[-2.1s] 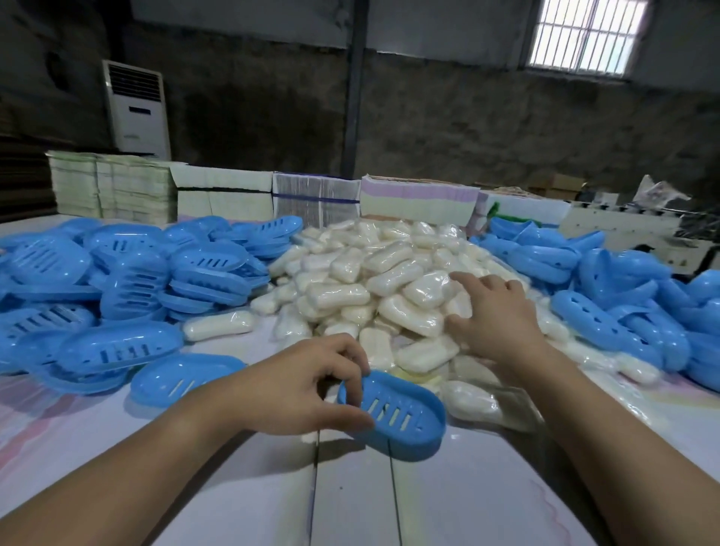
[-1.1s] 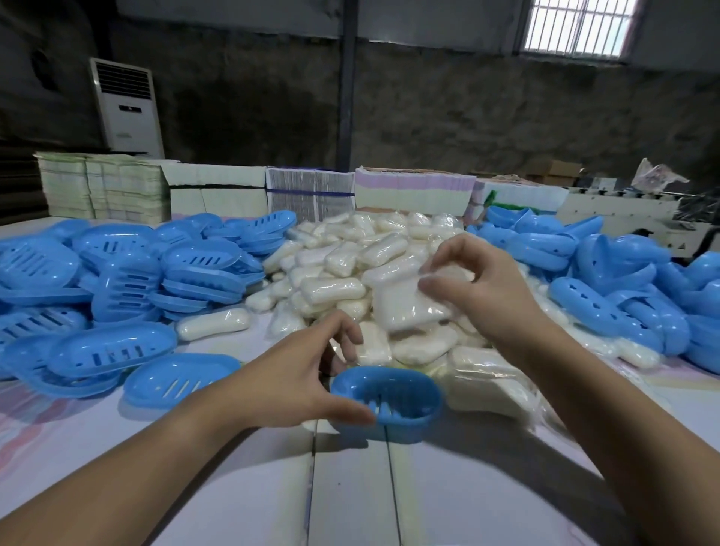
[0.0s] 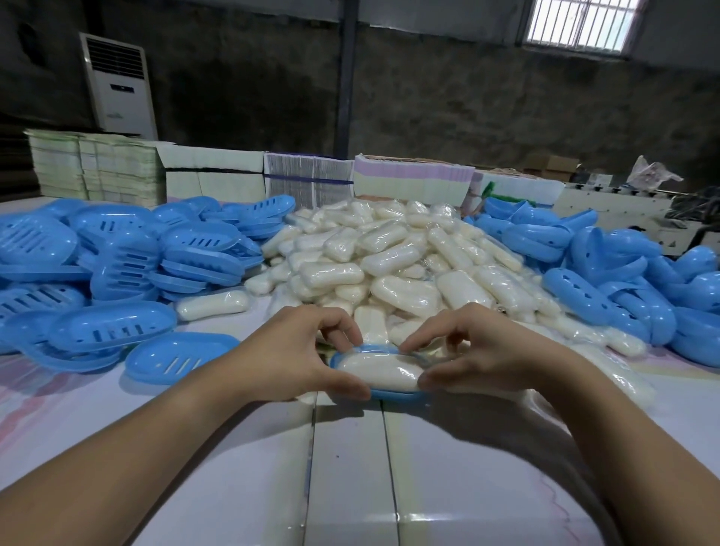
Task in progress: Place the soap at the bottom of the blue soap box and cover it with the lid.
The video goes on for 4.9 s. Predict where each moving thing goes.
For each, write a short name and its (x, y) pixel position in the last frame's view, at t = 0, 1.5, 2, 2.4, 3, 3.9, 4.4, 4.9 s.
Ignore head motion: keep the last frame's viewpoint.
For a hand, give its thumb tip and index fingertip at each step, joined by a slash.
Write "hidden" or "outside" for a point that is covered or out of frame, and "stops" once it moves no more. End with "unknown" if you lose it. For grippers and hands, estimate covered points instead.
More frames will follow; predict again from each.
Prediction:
blue slotted soap box bottom: (382, 392) (385, 390) (379, 390) (369, 390) (371, 386) (390, 324) (533, 301) hidden
wrapped white soap bar: (380, 370) (380, 366) (377, 371) (350, 377) hidden hidden hidden hidden
blue perforated soap box lid: (578, 295) (567, 278) (409, 335) (386, 357) (376, 362) (390, 346) (539, 285) hidden
left hand: (371, 394)/(363, 347) (348, 387)/(353, 340) (346, 379)/(355, 345) (335, 379)/(358, 329) (341, 388)/(364, 333) (370, 359)/(375, 319) (334, 331)/(358, 329) unknown
right hand: (416, 379)/(397, 351) (559, 286)/(574, 260) (406, 358)/(388, 315) (392, 382)/(380, 337) (388, 401)/(364, 334) (390, 365)/(375, 312) (526, 305)/(529, 262) unknown

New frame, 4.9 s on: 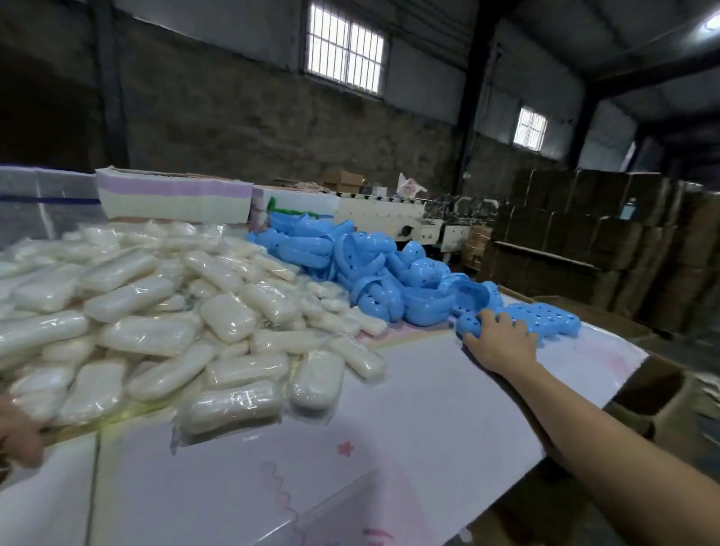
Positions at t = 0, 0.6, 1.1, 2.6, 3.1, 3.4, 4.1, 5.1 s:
blue slotted soap box bottom: hidden hidden hidden outside (74, 497) (83, 509) (41, 464) (74, 467)
wrapped white soap bar: (171, 371) (171, 371) (171, 371) (171, 371) (171, 371) (163, 376) (149, 337) (50, 437)

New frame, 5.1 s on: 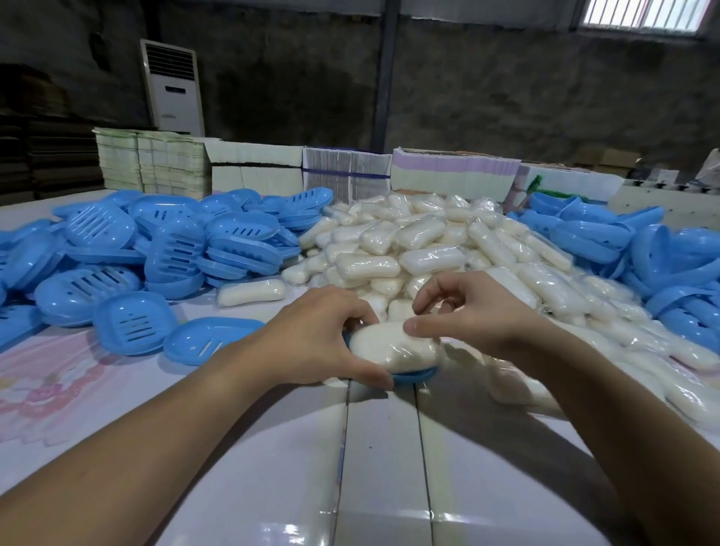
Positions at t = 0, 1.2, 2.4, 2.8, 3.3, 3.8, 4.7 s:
blue slotted soap box bottom: (405, 375) (418, 379) (412, 385) (417, 386) (422, 385) (415, 384) (399, 388)
wrapped white soap bar: (394, 346) (404, 354) (403, 363) (408, 362) (411, 361) hidden hidden
blue perforated soap box lid: hidden hidden outside outside (581, 234) (413, 351) (406, 354)
left hand: (395, 383)/(378, 337) (409, 378)/(398, 332) (386, 405)/(389, 329) (394, 405)/(395, 329) (399, 415)/(406, 327) (397, 399)/(405, 320) (379, 406)/(410, 325)
right hand: (403, 329)/(415, 314) (520, 261)/(513, 249) (716, 295)/outside outside (605, 244)/(599, 208) (449, 377)/(412, 340) (425, 376)/(401, 336)

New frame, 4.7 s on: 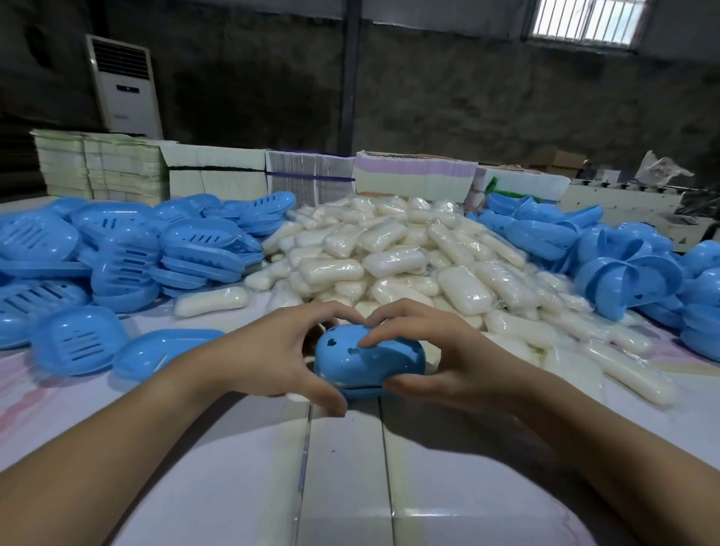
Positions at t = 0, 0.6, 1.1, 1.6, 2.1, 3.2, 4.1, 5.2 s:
blue slotted soap box bottom: (362, 391) (375, 364) (381, 328) (459, 297) hidden hidden hidden hidden
blue perforated soap box lid: (369, 356) (375, 345) (381, 348) (464, 282) hidden outside hidden hidden
left hand: (344, 410)/(372, 328) (353, 368)/(376, 326) (361, 366)/(371, 330) (364, 348)/(376, 294) unknown
right hand: (387, 376)/(363, 338) (385, 373)/(364, 315) (390, 359)/(376, 310) (456, 306)/(446, 256) unknown

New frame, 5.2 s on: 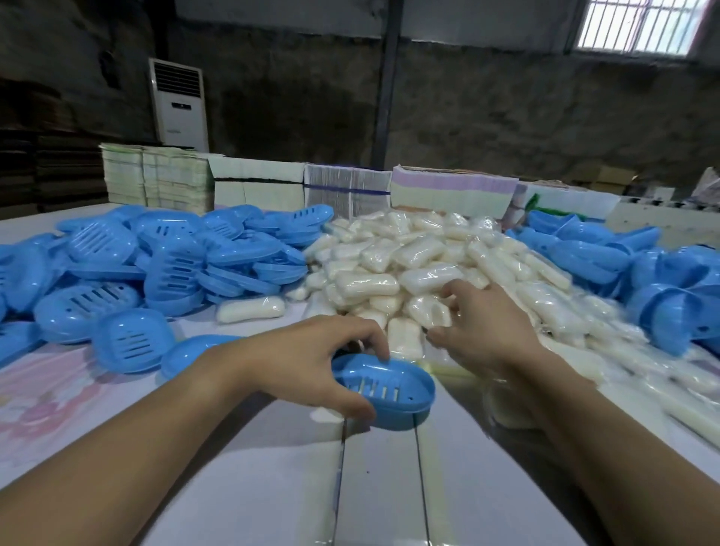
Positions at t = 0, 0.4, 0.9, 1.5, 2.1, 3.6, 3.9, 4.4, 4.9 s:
blue slotted soap box bottom: (384, 384) (380, 382) (374, 390) (377, 402) (384, 399) (388, 402) (375, 401) (390, 380) (406, 358)
wrapped white soap bar: (432, 279) (436, 291) (394, 362) (371, 377) (382, 374) hidden hidden hidden hidden
blue perforated soap box lid: (672, 322) (672, 322) (672, 322) (672, 322) (672, 322) (400, 360) (408, 372) stops
left hand: (374, 414)/(391, 362) (371, 416)/(388, 339) (365, 410)/(375, 326) (342, 398)/(362, 359) (349, 396)/(356, 355) (348, 401)/(343, 368) (359, 401)/(375, 343) (378, 417)/(396, 349) (373, 414)/(398, 355)
right hand: (429, 329)/(439, 292) (421, 341)/(429, 309) (385, 387)/(379, 340) (406, 388)/(396, 358) (420, 357)/(413, 339) (437, 323)/(417, 305) (407, 397)/(389, 340) (404, 395)/(385, 346) (413, 387)/(389, 336)

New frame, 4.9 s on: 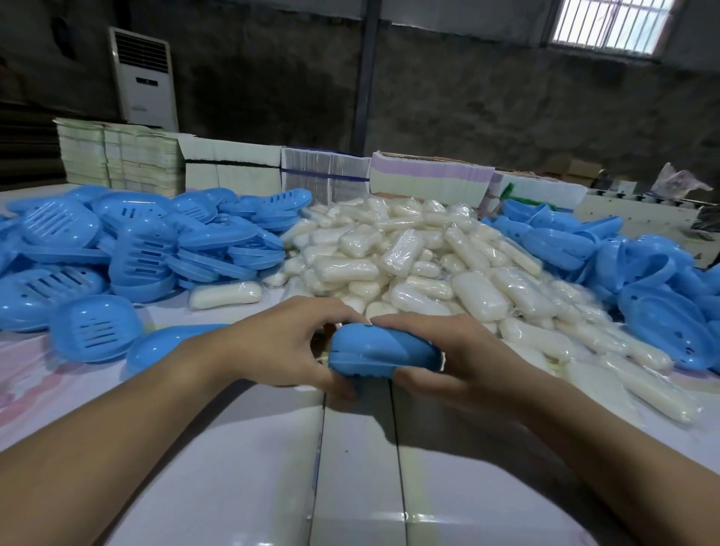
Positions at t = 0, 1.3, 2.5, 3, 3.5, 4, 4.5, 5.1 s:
blue perforated soap box lid: (385, 358) hidden outside hidden hidden hidden hidden hidden
blue slotted soap box bottom: hidden hidden hidden hidden (266, 253) (375, 358) (368, 364) (379, 382)
wrapped white soap bar: (481, 296) (481, 296) (481, 296) (481, 296) (481, 296) (469, 286) (458, 285) (383, 355)

